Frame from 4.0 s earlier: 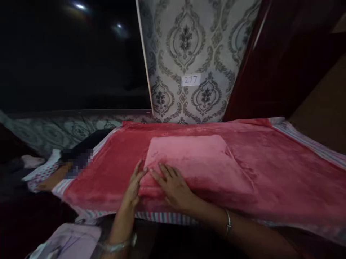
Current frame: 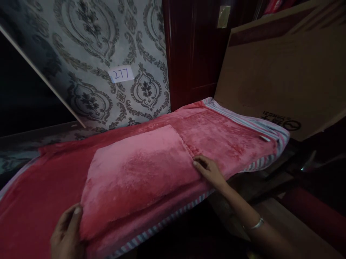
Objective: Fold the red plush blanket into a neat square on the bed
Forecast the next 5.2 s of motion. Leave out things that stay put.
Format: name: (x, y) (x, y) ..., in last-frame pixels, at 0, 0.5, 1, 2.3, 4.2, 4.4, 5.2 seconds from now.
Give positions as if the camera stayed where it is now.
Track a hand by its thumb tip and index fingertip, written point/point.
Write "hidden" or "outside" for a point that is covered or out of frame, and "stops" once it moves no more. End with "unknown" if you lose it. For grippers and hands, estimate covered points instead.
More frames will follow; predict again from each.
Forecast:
folded red plush blanket: (138, 176) (138, 176) (137, 176) (142, 172) (146, 171) (149, 171) (145, 169)
right hand: (193, 162)/(192, 162) (193, 159)/(196, 163) (183, 150)/(185, 150) (197, 169)/(199, 170) (169, 131)/(171, 132) unknown

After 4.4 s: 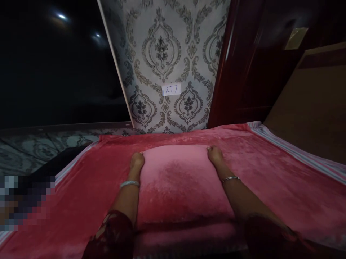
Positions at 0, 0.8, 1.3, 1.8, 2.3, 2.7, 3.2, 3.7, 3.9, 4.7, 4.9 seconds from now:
left hand: (141, 154)/(139, 156) (175, 153)/(171, 146) (176, 155)/(173, 150) (176, 156)/(172, 150) (175, 155)/(172, 150) (175, 154)/(172, 149) (176, 155)/(172, 149) (165, 161)/(160, 153) (165, 162)/(161, 154) (169, 167)/(164, 157) (184, 195)/(182, 176)

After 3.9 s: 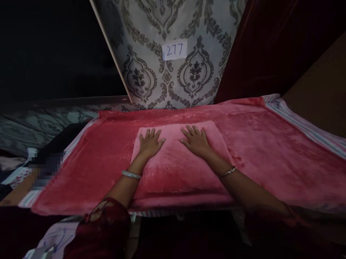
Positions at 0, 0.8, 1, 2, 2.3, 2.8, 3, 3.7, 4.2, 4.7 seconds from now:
left hand: (164, 139)/(160, 131) (168, 144)/(164, 133) (182, 169)/(181, 153) (180, 176)/(181, 159) (168, 184)/(172, 169) (168, 189)/(171, 173) (169, 189)/(171, 173) (157, 186)/(159, 173) (153, 184)/(158, 171) (203, 189)/(209, 169)
right hand: (180, 139)/(182, 129) (180, 140)/(181, 129) (180, 140)/(179, 131) (178, 135)/(176, 125) (161, 156)/(153, 147) (161, 139)/(158, 130) (161, 139)/(158, 130) (140, 149)/(136, 140) (143, 137)/(141, 130) (191, 150)/(184, 139)

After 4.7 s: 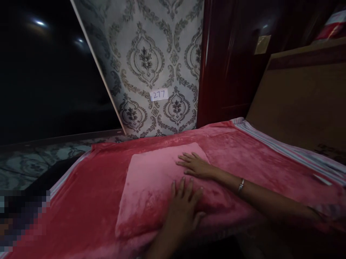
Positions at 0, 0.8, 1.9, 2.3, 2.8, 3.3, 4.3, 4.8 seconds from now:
left hand: (198, 213)/(200, 190) (202, 209)/(206, 189) (178, 160)/(179, 151) (179, 159)/(178, 150) (200, 165)/(204, 155) (198, 154)/(199, 148) (173, 167)/(176, 157) (171, 161)/(172, 152)
right hand: (182, 173)/(176, 163) (188, 147)/(187, 142) (179, 206)/(167, 192) (178, 207)/(167, 191) (196, 210)/(184, 191) (196, 207)/(184, 190) (165, 213)/(153, 198) (164, 212)/(153, 198)

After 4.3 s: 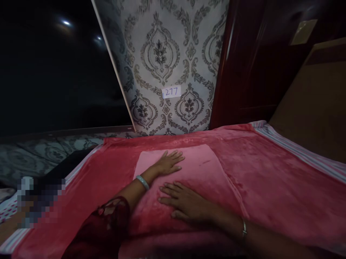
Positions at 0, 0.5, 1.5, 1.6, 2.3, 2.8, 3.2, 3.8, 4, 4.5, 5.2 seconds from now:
left hand: (182, 169)/(185, 159) (180, 162)/(182, 153) (162, 162)/(163, 154) (161, 161)/(162, 154) (155, 201)/(162, 188) (166, 215)/(167, 194) (184, 225)/(186, 199) (186, 221)/(191, 201) (166, 208)/(167, 188) (144, 199)/(140, 184) (138, 172)/(135, 169)
right hand: (171, 220)/(159, 201) (170, 217)/(159, 200) (148, 222)/(138, 205) (148, 222)/(138, 205) outside/(141, 240) (180, 230)/(167, 203) (199, 187)/(193, 172) (206, 194)/(201, 177) (210, 192)/(205, 177) (219, 187)/(215, 172) (223, 174)/(219, 164)

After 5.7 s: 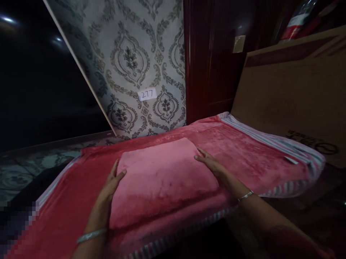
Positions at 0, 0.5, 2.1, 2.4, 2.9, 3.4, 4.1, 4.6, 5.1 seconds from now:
folded red plush blanket: (161, 180) (160, 179) (160, 176) (158, 171) (165, 170) (166, 174) stops
left hand: (127, 167)/(120, 159) (124, 169)/(121, 166) (125, 186)/(120, 178) (169, 167)/(174, 156) (194, 159)/(196, 150) (191, 150)/(190, 143) (168, 153)/(168, 146) (176, 161)/(177, 151) (175, 162)/(175, 151)
right hand: (195, 156)/(191, 147) (200, 156)/(195, 151) (201, 172)/(201, 163) (204, 168)/(204, 162) (203, 170)/(202, 167) unknown

